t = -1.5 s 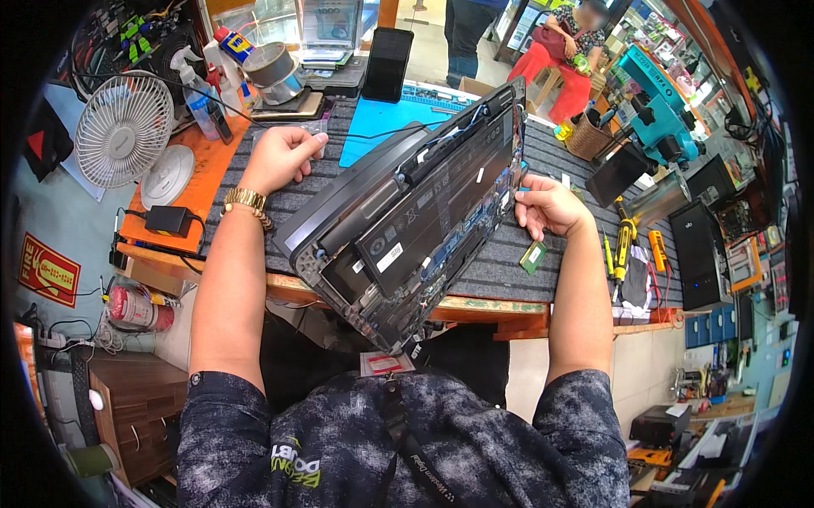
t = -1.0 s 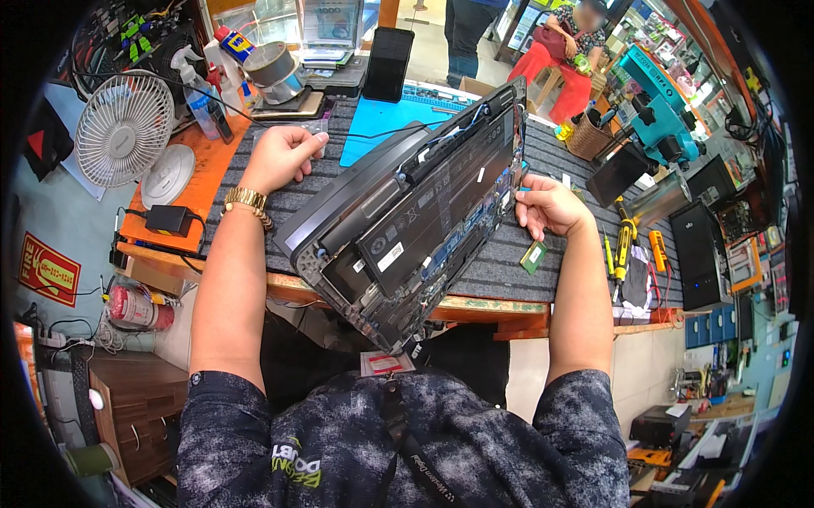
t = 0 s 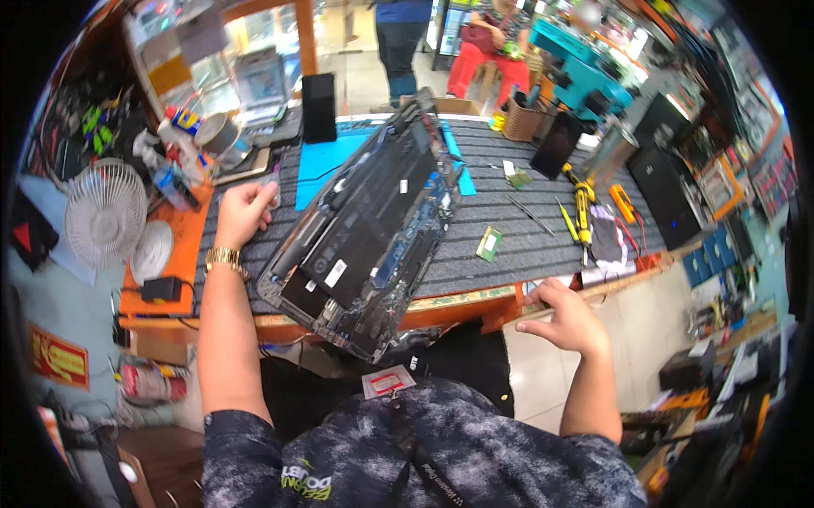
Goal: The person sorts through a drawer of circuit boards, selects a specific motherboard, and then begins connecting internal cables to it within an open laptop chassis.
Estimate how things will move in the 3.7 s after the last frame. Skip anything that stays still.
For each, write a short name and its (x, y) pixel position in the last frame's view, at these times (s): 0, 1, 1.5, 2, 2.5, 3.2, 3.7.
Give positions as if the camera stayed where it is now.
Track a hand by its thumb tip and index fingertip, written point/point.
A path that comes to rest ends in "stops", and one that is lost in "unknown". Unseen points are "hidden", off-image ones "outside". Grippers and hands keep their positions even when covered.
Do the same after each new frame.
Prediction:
orange wooden drawer: (595, 287) (595, 307) (584, 308) stops
blue motherboard with black shield and long black heat pipe: hidden hidden (603, 266) (588, 268) (595, 268) (616, 278) (624, 284)
folded white paper: hidden (629, 292) (628, 296) (613, 294) (601, 311) stops
left hand: (275, 186)/(274, 207) (224, 207)/(226, 214) (204, 216)/(205, 211) (138, 238)/(135, 219) (132, 254)/(132, 241) (130, 266)/(140, 267) (132, 270)/(143, 269)
right hand: (525, 322)/(535, 300) (526, 383)/(541, 370) (602, 292)/(604, 284) (605, 264)/(614, 279) (611, 268)/(618, 278) (636, 305)/(639, 309) (653, 303)/(657, 311)

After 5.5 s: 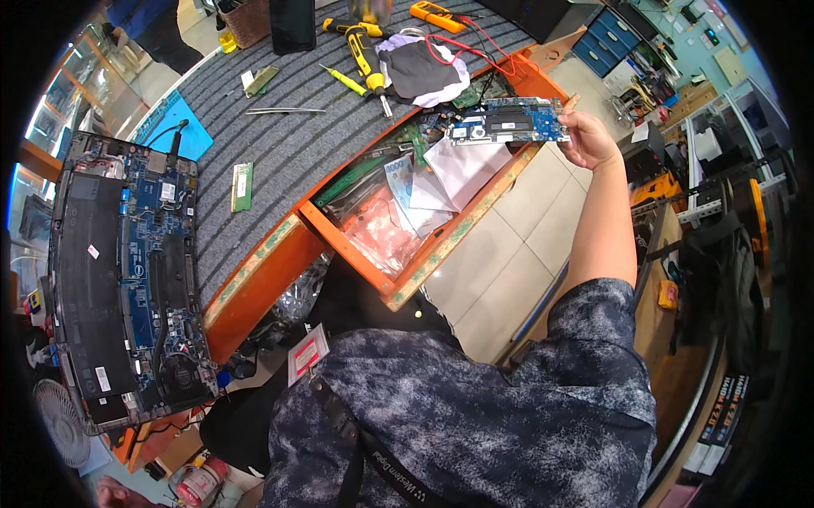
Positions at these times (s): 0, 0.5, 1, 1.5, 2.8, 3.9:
orange wooden drawer: (430, 174) (430, 174) (430, 174) (430, 174) (429, 177) (455, 216)
blue motherboard with black shield and long black heat pipe: (506, 122) (517, 127) (569, 165) (457, 278) (451, 383) (424, 179)
right hand: (566, 114)/(564, 127) (572, 126)/(571, 140) (628, 174)/(614, 180) (541, 253)/(512, 257) (418, 248)/(444, 246) (437, 323)/(444, 286)

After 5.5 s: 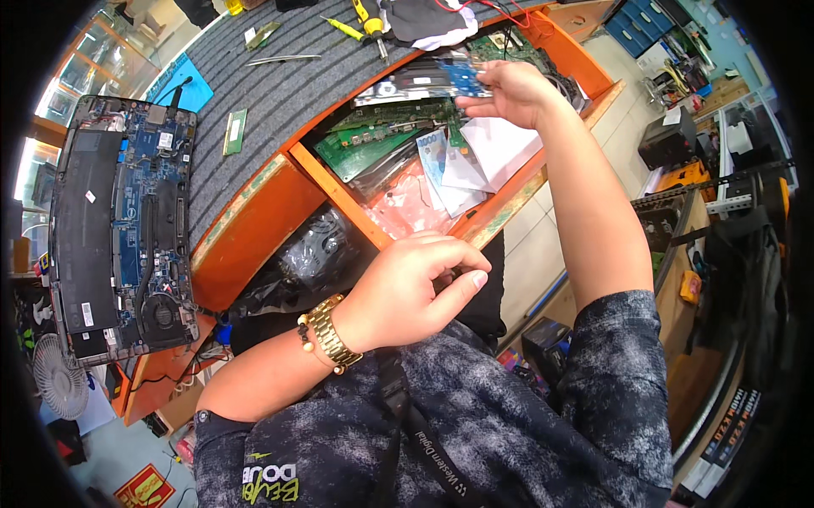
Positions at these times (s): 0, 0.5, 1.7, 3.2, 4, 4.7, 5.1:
blue motherboard with black shield and long black heat pipe: (422, 84) (386, 107) (399, 104) (395, 105) (402, 94) (403, 104) (398, 111)
green motherboard: (506, 51) (506, 51) (502, 50) (503, 37) (509, 33) (499, 43) (494, 49)
left hand: (480, 278)/(484, 268) (461, 228)/(460, 217) (389, 127)/(371, 97) (397, 137)/(368, 113) (404, 134)/(368, 104) (388, 128)/(366, 108) (381, 139)/(358, 118)
right hand: (482, 73)/(472, 71) (453, 99)/(461, 96) (503, 90)/(495, 96) (518, 51)/(513, 51) (534, 36)/(524, 30) (513, 32)/(503, 24) (514, 48)/(503, 40)

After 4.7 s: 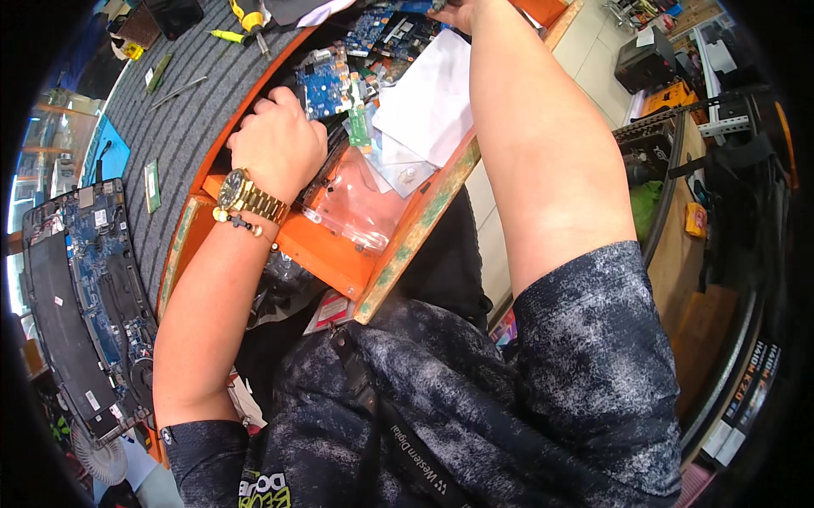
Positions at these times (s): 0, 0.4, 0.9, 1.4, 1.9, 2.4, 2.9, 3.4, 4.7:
blue motherboard with black shield and long black heat pipe: (309, 91) (305, 101) (315, 97) (275, 114) (275, 114) (275, 114) (275, 114) (275, 114) hidden
green motherboard: outside outside outside outside outside outside outside outside (345, 7)
blue motherboard with copper heat pipe: (379, 28) (379, 28) (379, 28) (379, 28) (401, 19) (390, 35) (376, 102) (361, 91) (304, 101)
left hand: (307, 121)/(278, 107) (303, 134)/(273, 120) (335, 127)/(283, 96) (387, 89)/(360, 44) (396, 51)/(377, 33) (394, 92)/(357, 69) (368, 192)/(340, 153) (360, 178)/(326, 154) (300, 153)/(271, 157)
right hand: outside outside outside outside outside outside outside outside (391, 36)/(382, 29)

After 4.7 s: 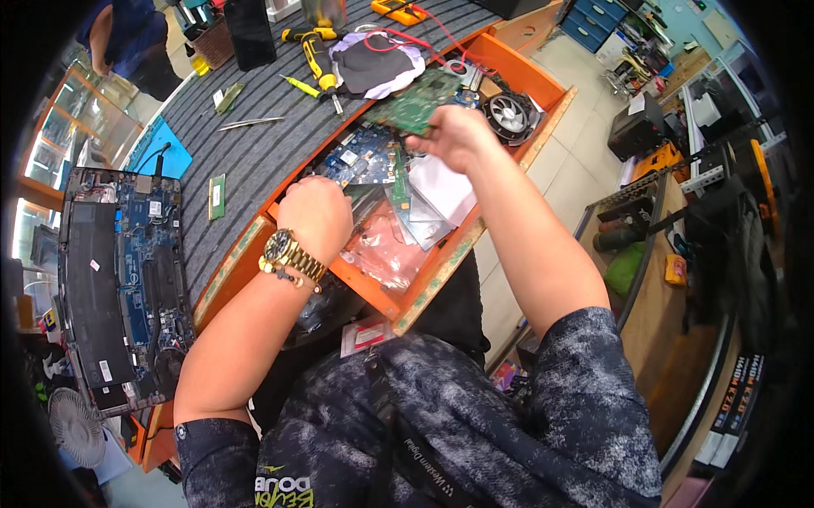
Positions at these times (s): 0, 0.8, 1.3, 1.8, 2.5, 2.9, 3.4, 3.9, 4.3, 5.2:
green motherboard: (415, 102) (381, 127) (346, 128) (373, 122) (379, 130) (379, 130) hidden hidden hidden hidden
blue motherboard with copper heat pipe: (356, 160) (315, 189) (315, 189) (315, 189) (315, 189) (315, 189) hidden hidden hidden hidden
blue motherboard with silver blower fan: (466, 89) (466, 89) (466, 89) (466, 89) (451, 70) (442, 86) (347, 157) (348, 152) (340, 164) (324, 181)
dark blue motherboard with silver ports: hidden hidden hidden hidden (441, 96) (441, 96) (441, 96) (434, 93) (445, 68) (401, 112)
left hand: (349, 202)/(323, 201) (397, 181)/(395, 131) (394, 166)/(381, 161) (368, 164)/(366, 142) (356, 160)/(361, 126) (341, 181)/(336, 155) (387, 210)/(381, 182) (373, 210)/(373, 153) (407, 213)/(409, 185) (430, 194)/(426, 170)
right hand: (428, 118)/(421, 111) (400, 104)/(436, 78) (459, 14)/(462, 24) (494, 20)/(501, 13) (473, 63)/(468, 67) (458, 80)/(455, 83) (386, 169)/(391, 178) (450, 87)/(459, 99) (476, 58)/(468, 59) (427, 107)/(415, 110)

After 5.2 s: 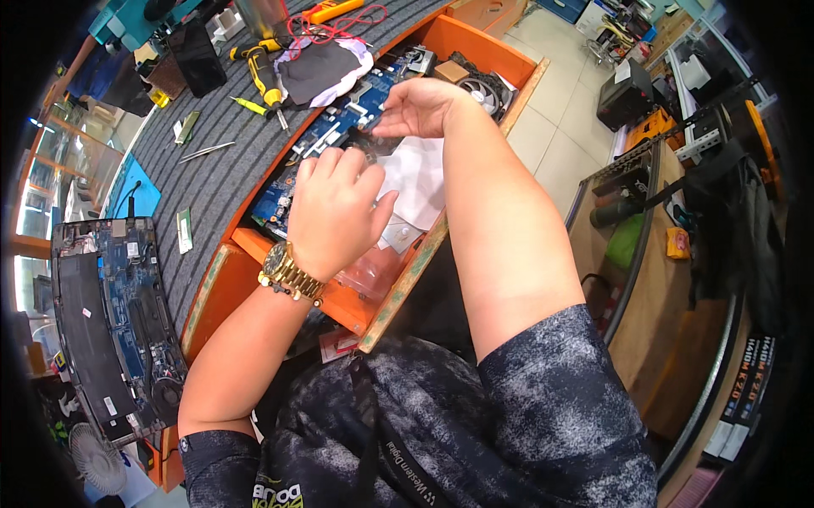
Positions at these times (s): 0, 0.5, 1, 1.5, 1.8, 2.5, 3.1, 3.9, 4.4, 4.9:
dark blue motherboard with silver ports: (346, 117) (318, 147) (309, 160) (304, 161) (305, 161) (298, 165) hidden hidden (274, 210) (274, 210)
bright blue motherboard with RAM slots and curved black heat pipe: hidden (385, 86) (382, 91) (383, 92) (392, 75) (421, 105) (383, 122) (317, 194) (303, 179) (327, 163)
left hand: (386, 200)/(378, 175) (335, 191)/(333, 147) (312, 190)/(299, 159) (314, 191)/(300, 160) (313, 193)/(302, 159) (319, 203)/(299, 177) (304, 186)/(298, 147) (241, 144)/(256, 136) (230, 157)/(251, 148) (295, 224)/(299, 203)
right hand: (381, 105)/(370, 109) (350, 163)/(355, 174) (411, 118)/(412, 110) (408, 77)/(423, 71) (457, 86)/(473, 83) (526, 166)/(547, 154) (499, 190)/(523, 170) (499, 122)/(500, 153) (498, 148)/(507, 149) (480, 195)/(494, 172)

